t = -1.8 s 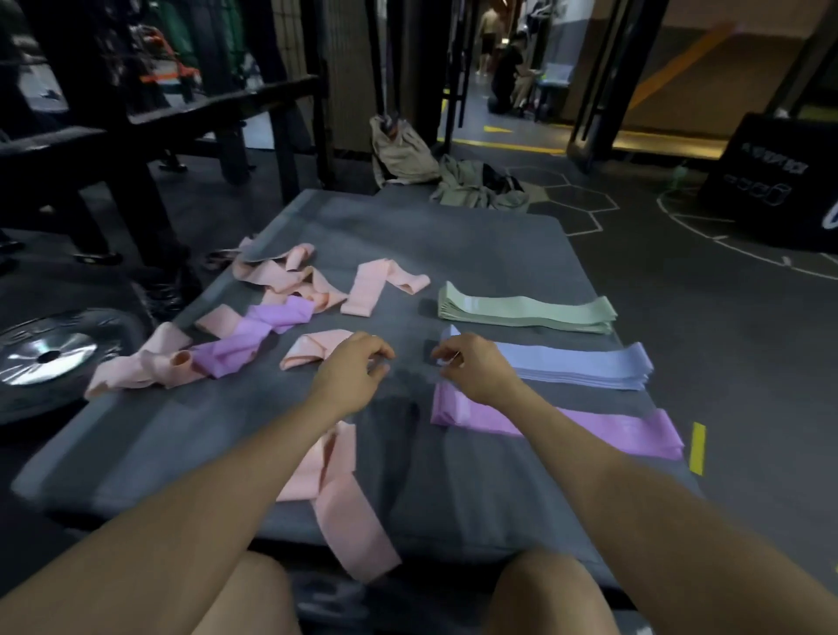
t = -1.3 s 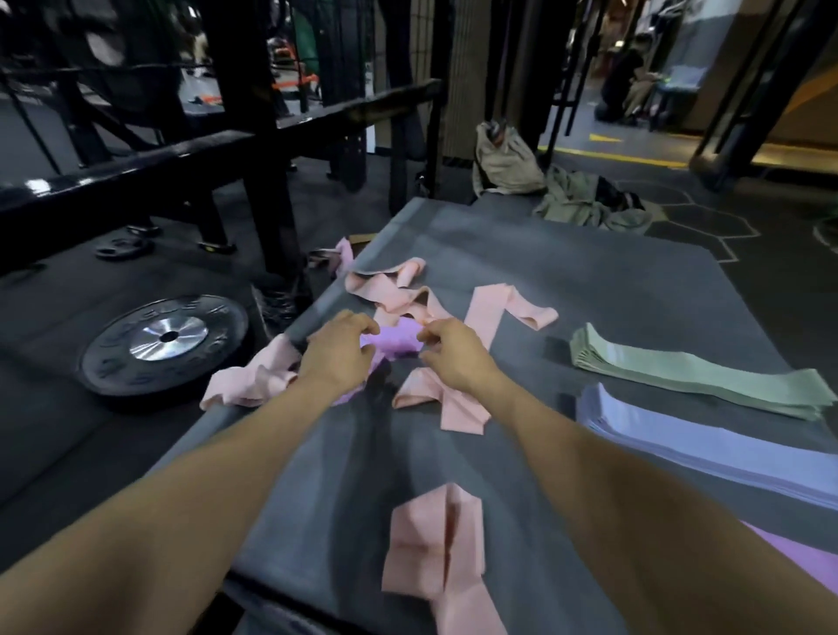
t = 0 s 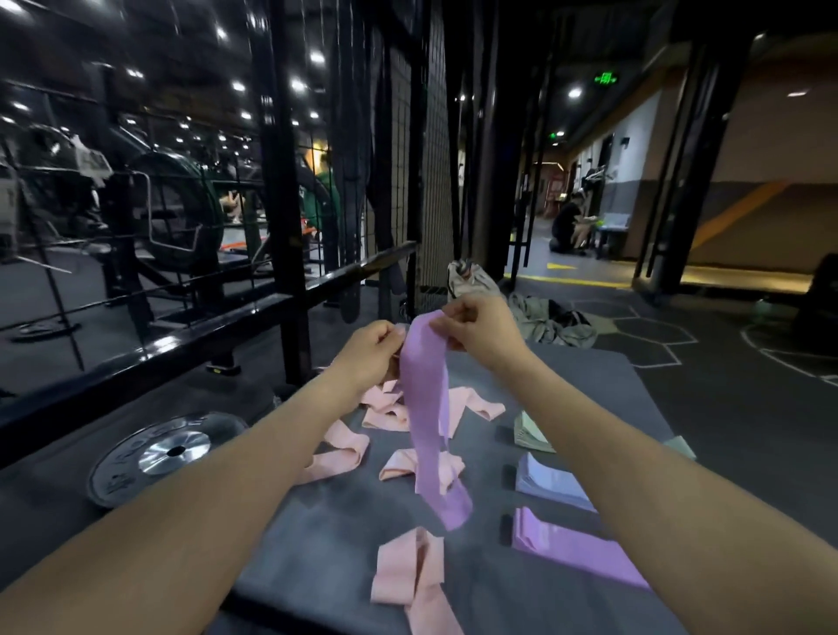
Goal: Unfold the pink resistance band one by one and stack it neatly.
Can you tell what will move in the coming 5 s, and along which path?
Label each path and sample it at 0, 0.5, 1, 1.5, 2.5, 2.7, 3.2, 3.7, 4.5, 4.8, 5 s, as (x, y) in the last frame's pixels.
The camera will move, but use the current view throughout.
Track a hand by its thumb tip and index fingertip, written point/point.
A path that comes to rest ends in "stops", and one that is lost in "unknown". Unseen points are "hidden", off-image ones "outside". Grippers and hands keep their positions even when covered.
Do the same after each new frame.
purple resistance band: (427, 406) (435, 446) (485, 471) (485, 479) (466, 501) (487, 497) (472, 454) (455, 441) (455, 472) (467, 489) (468, 493)
left hand: (403, 328)/(403, 348) (461, 384)/(446, 352) (431, 393)/(430, 380) (444, 397)/(432, 413) (472, 400)/(471, 391) (481, 398)/(481, 393) (403, 370)/(410, 374) (361, 394)/(368, 391) (347, 430)/(353, 432) (360, 440)/(370, 442) (365, 440)/(376, 441)
right hand: (434, 321)/(439, 321) (468, 362)/(463, 348) (498, 367)/(498, 376) (548, 402)/(552, 412) (487, 423)/(493, 412) (488, 393)/(491, 400) (506, 499)/(511, 495) (556, 486)/(555, 468) (552, 489)/(559, 504) (573, 506)/(565, 514) (574, 517)/(575, 520)

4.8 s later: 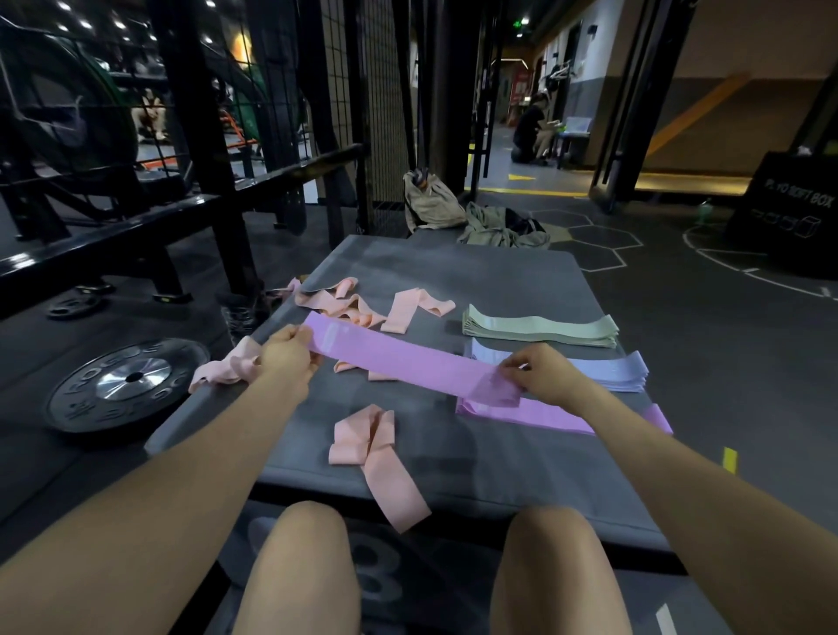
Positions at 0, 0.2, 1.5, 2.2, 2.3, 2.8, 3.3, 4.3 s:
purple resistance band: (410, 363) (411, 366) (558, 383) (560, 412) (559, 412) (539, 412) (560, 413) (556, 414)
left hand: (307, 331)/(316, 330) (310, 330)/(322, 329) (453, 348)/(463, 358) (469, 379)/(468, 378) (469, 383)/(468, 379) (454, 381)/(460, 384) (457, 401)/(457, 389) (456, 411)/(450, 402)
right hand: (505, 370)/(500, 378) (506, 379)/(508, 382) (668, 419)/(661, 407) (663, 417)/(668, 410) (662, 418)/(665, 412) (618, 395)/(616, 381) (476, 415)/(472, 393) (460, 411)/(458, 388)

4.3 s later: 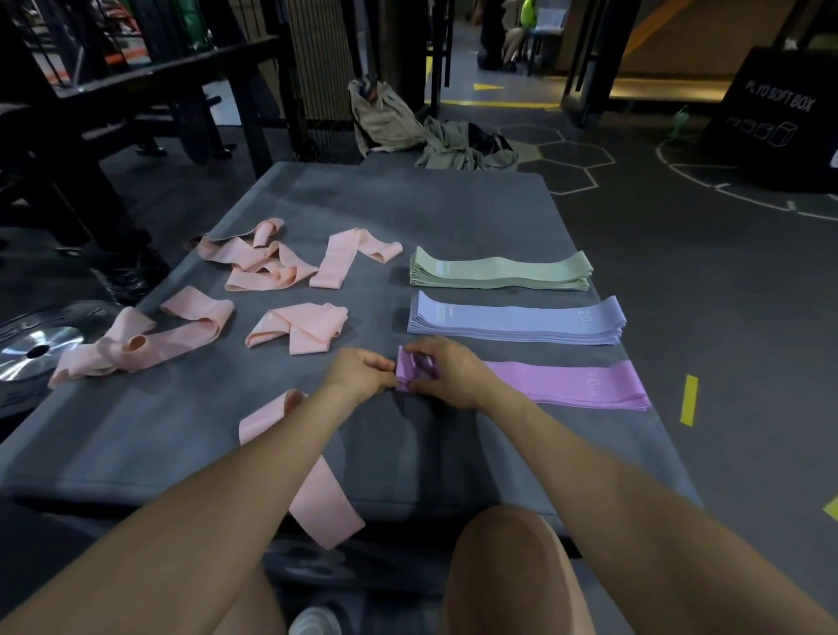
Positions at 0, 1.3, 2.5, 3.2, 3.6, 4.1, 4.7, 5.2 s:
purple resistance band: (519, 381) (540, 384) (544, 384) (520, 384) (536, 386) stops
left hand: (400, 384)/(394, 372) (397, 385)/(393, 375) (394, 374)/(389, 372) (427, 375)/(434, 370) (519, 393)/(524, 371) (528, 400)/(530, 352) (528, 398)/(530, 353) (363, 406)/(364, 370)
right hand: (403, 387)/(402, 356) (475, 360)/(466, 358) (463, 378)/(455, 365) (548, 389)/(536, 369) (589, 388)/(579, 371) (581, 413)/(576, 365) (591, 404)/(579, 357) (420, 402)/(418, 371)

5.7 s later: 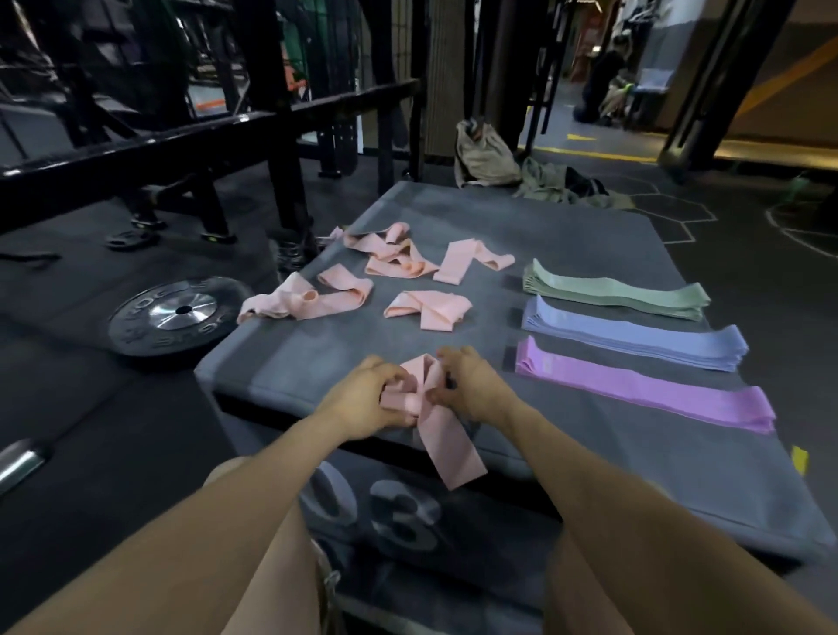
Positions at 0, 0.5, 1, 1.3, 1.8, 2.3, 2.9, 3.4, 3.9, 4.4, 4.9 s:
pink resistance band: (427, 406) (416, 345) (411, 351) (427, 339) (424, 333) (425, 350) (433, 353) (414, 339) (394, 392) (383, 407) (374, 427)
left hand: (414, 417)/(411, 382) (341, 314)/(347, 317) (368, 283)/(350, 265) (461, 314)/(430, 266) (410, 329)/(380, 251) (369, 294)/(364, 295) (360, 283)/(370, 296) (350, 305)/(356, 284) (329, 343)/(327, 336) (329, 379)/(329, 354) (349, 386)/(347, 367)
right hand: (432, 394)/(435, 367) (483, 335)/(452, 322) (451, 283)/(434, 279) (457, 252)/(437, 251) (475, 244)/(458, 247) (486, 260)/(491, 276) (481, 338)/(519, 335) (496, 340)/(493, 335) (470, 371)/(462, 370) (492, 411)/(476, 406) (393, 435)/(399, 407)

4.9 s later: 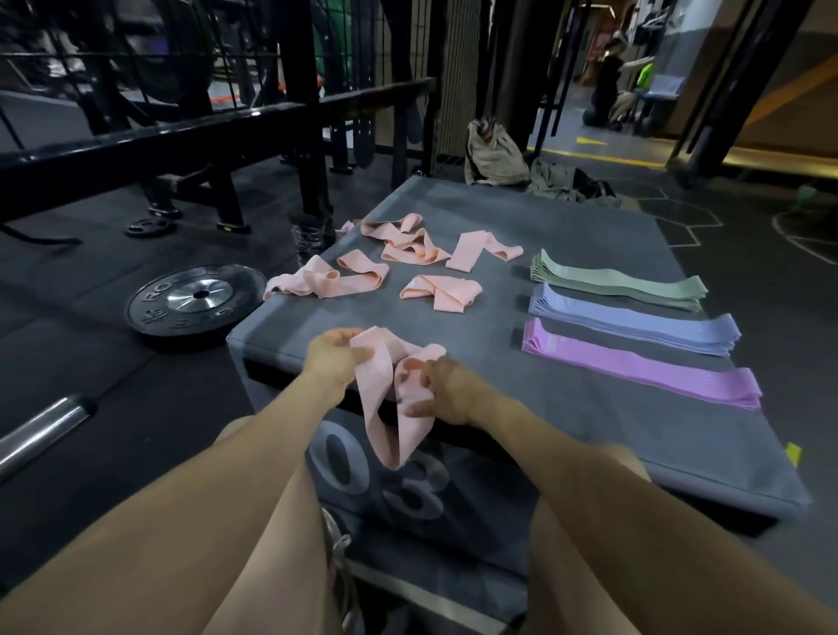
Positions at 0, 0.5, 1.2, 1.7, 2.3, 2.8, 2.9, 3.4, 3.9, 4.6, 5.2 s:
pink resistance band: (393, 390) (386, 385) (407, 348) (397, 306) (393, 334) stops
pink resistance band: (444, 292) (444, 292) (444, 292) (444, 292) (444, 292) (444, 292) (444, 292) (445, 287) (433, 248) (411, 303) (415, 333)
left hand: (370, 355)/(368, 338) (365, 351)/(366, 337) (326, 314)/(324, 317) (297, 301)/(296, 305) (306, 309)/(302, 324) (367, 298)/(364, 289) (389, 293)/(385, 283) (415, 282)/(411, 276) (386, 197)/(391, 199) (437, 208)/(426, 227) (414, 257)/(404, 245)
right hand: (411, 397)/(415, 374) (403, 389)/(407, 373) (485, 335)/(507, 314) (506, 305)/(504, 319) (486, 327)/(492, 337) (479, 303)/(490, 293) (476, 294)/(486, 288) (462, 276)/(472, 281) (478, 201)/(488, 214) (426, 257)/(431, 242) (433, 250)/(437, 246)

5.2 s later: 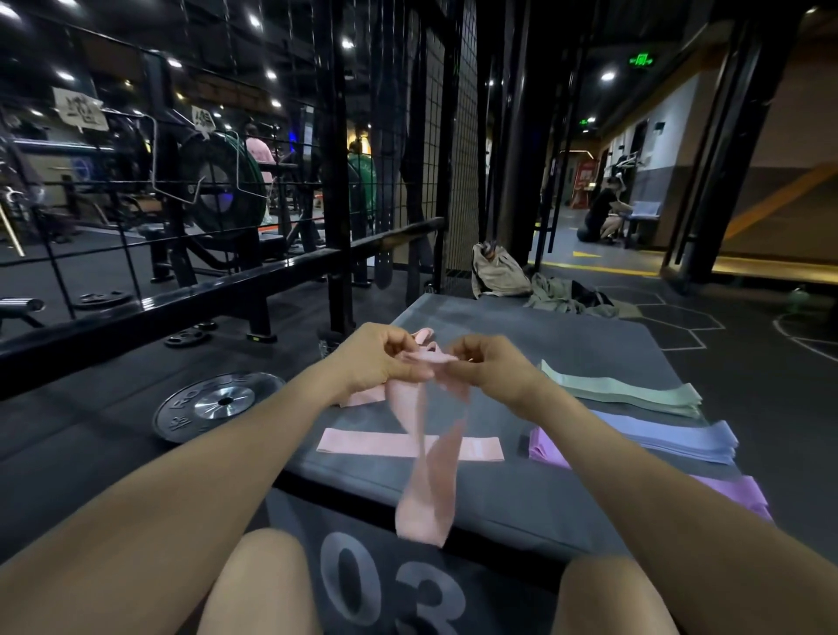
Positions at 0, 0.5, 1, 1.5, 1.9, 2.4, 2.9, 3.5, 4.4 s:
pink resistance band: (427, 443) (434, 429) (420, 425) (430, 439) (411, 406) (398, 439) (430, 423) (443, 422) (412, 445)
left hand: (426, 377)/(417, 368) (404, 338)/(421, 331) (402, 344)/(432, 334) (424, 333)/(431, 342) (360, 321)/(373, 334) (403, 327)/(398, 352) (429, 414)/(424, 417) (420, 471)/(413, 460) (333, 427)/(329, 424)
right hand: (440, 371)/(443, 369) (437, 379)/(449, 353) (429, 348)/(445, 349) (424, 366)/(431, 353) (431, 434)/(440, 425) (403, 338)/(406, 338) (466, 321)/(456, 322) (526, 355)/(514, 352) (503, 435)/(508, 439)

